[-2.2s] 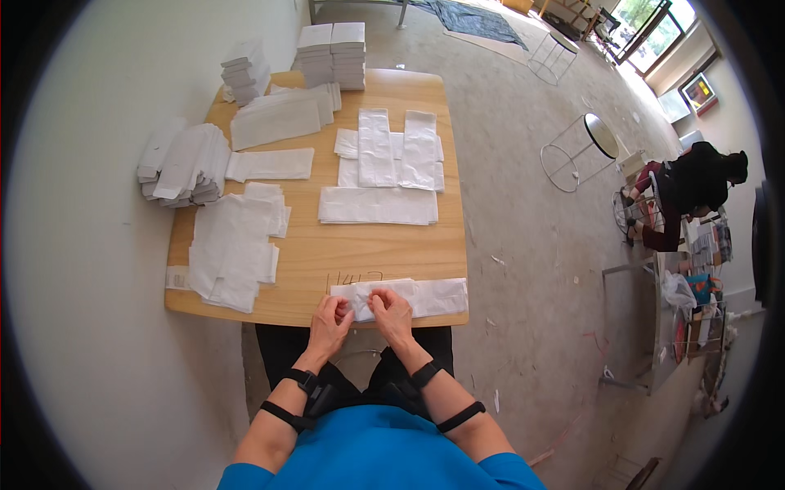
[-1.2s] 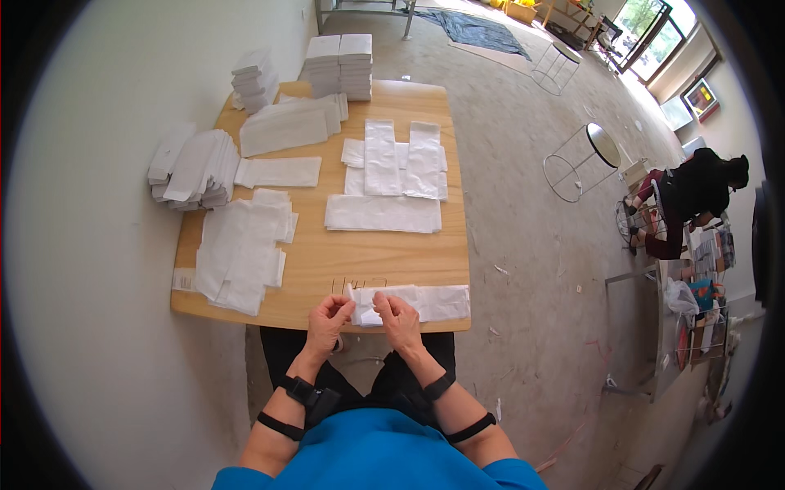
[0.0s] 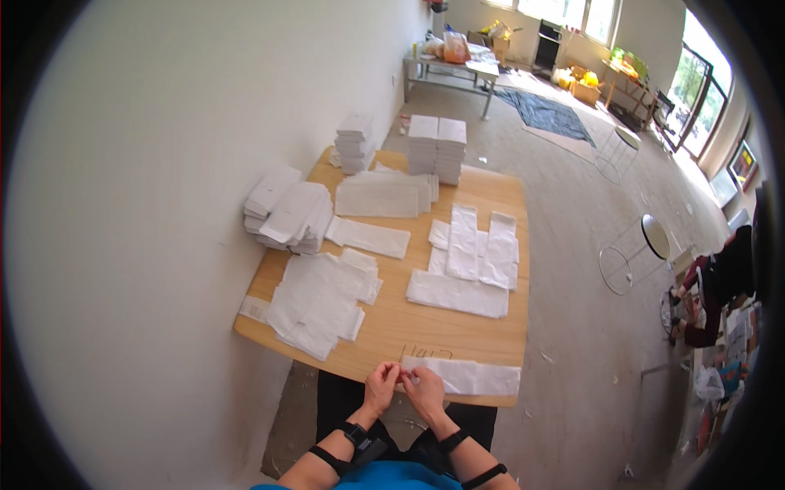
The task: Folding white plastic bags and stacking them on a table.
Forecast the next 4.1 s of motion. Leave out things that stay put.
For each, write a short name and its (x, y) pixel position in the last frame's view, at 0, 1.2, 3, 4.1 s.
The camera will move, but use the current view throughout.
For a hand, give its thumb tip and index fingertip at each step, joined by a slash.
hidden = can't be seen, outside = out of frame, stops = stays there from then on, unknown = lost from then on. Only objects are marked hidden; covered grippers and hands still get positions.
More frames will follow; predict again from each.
left hand: (396, 366)/(401, 367) (425, 377)/(425, 373) (445, 371)/(446, 374) (429, 373)/(422, 359)
right hand: (401, 377)/(410, 374) (468, 377)/(470, 380) (507, 386)/(513, 389) (458, 380)/(461, 382)

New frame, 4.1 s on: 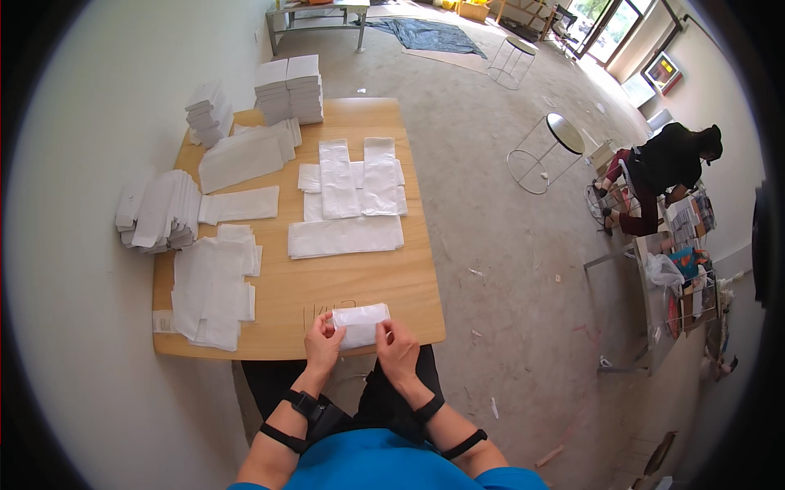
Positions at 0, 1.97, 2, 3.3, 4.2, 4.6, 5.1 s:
left hand: (344, 327)/(333, 314) (322, 405)/(314, 384) (323, 404)/(312, 383) (338, 330)/(320, 324) (334, 332)/(331, 334) (335, 330)/(330, 332) (339, 332)/(325, 327)
right hand: (372, 329)/(377, 329) (412, 393)/(407, 371) (412, 392)/(407, 370) (385, 315)/(401, 313) (386, 318)/(395, 322) stops

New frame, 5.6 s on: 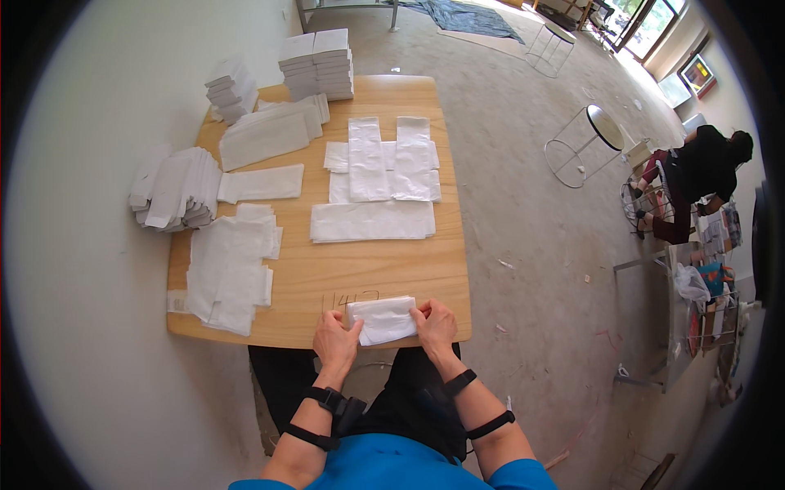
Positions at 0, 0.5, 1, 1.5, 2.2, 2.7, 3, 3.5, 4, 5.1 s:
folded white plastic bag bundle: (383, 320) (384, 320) (390, 316) (371, 317) (362, 311) (360, 309) (362, 325) (358, 333) hidden hidden
left hand: (360, 323)/(342, 320) (367, 321)/(352, 317) (372, 312)/(364, 309) (347, 313)/(353, 308) (340, 311)/(348, 303) (342, 313)/(346, 305) (340, 316)/(346, 321) (331, 338)/(338, 335) (358, 353)/(364, 353) (344, 386)/(346, 392)
right hand: (414, 310)/(422, 313) (414, 310)/(421, 313) (415, 310)/(423, 312) (387, 335)/(410, 278) (380, 318)/(374, 301) (379, 316)/(373, 304) (380, 318)/(376, 317) (377, 336)/(375, 340) (418, 377)/(415, 365) (390, 396)/(379, 392)

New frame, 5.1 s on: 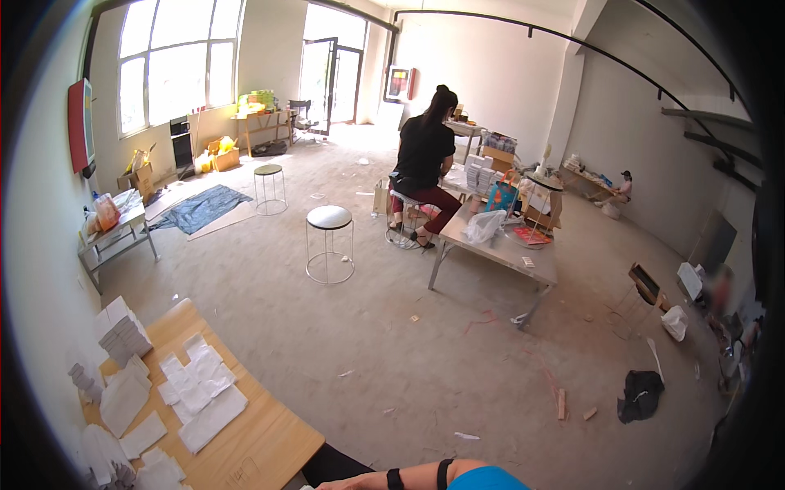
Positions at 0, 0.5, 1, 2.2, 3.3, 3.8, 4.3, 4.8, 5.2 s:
folded white plastic bag bundle: hidden outside outside (281, 487) outside outside stops
right hand: outside outside outside (299, 483)/(292, 484) outside/(245, 470) outside outside/(242, 481) outside outside

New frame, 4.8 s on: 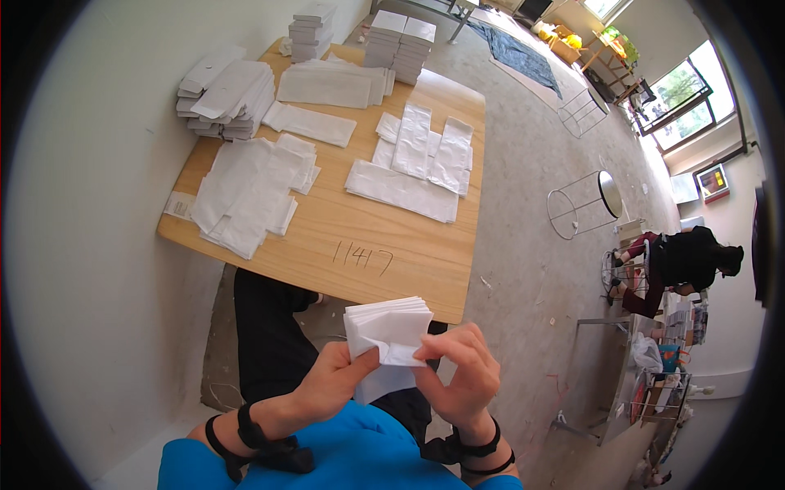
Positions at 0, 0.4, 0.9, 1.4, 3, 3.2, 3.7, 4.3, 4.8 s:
folded white plastic bag bundle: (388, 345) (383, 341) (388, 360) (389, 354) (377, 354) (378, 357) (380, 362) (386, 364) (389, 373)
left hand: (378, 349)/(397, 354) (373, 353)/(391, 352) (382, 350)/(398, 353) (383, 345)/(397, 350) (372, 335)/(387, 335) (373, 338)/(388, 340) (376, 345)/(391, 351) (383, 361)/(396, 361) (383, 370)/(398, 376)
right hand: (417, 357)/(427, 335) (417, 362)/(422, 357) (423, 339)/(432, 317) (420, 338)/(434, 312) (418, 387)/(427, 354) (408, 412)/(416, 381) (412, 393)/(419, 385) (424, 397)/(437, 376) (421, 376)/(427, 368)

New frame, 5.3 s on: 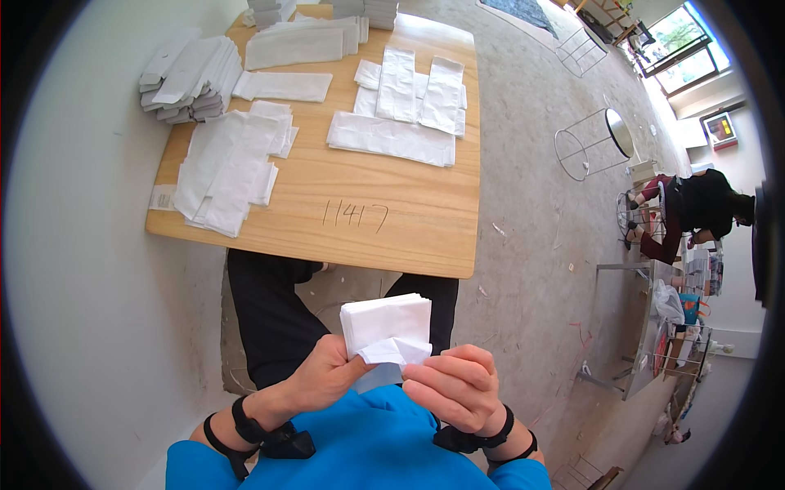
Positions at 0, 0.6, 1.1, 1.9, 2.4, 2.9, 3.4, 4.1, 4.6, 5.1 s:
folded white plastic bag bundle: (388, 338) (383, 345) (391, 370) (367, 392) (365, 444) (369, 432) (371, 430) (374, 427) (376, 428) (372, 422)
left hand: (374, 351)/(394, 350) (371, 366)/(392, 358) (377, 372)/(412, 357) (366, 393)/(394, 386) (386, 473)/(411, 482) (377, 467)/(405, 466) (380, 463)/(414, 462) (381, 454)/(411, 454) (376, 446)/(410, 452) (371, 444)/(408, 450)
right hand: (412, 389)/(403, 382) (421, 413)/(403, 415) (495, 389)/(426, 311) (439, 438)/(431, 406) (394, 435)/(388, 413) (415, 405)/(415, 396) (412, 410)/(408, 399) (422, 397)/(420, 395) (430, 400)/(428, 394) (416, 410)/(405, 394)

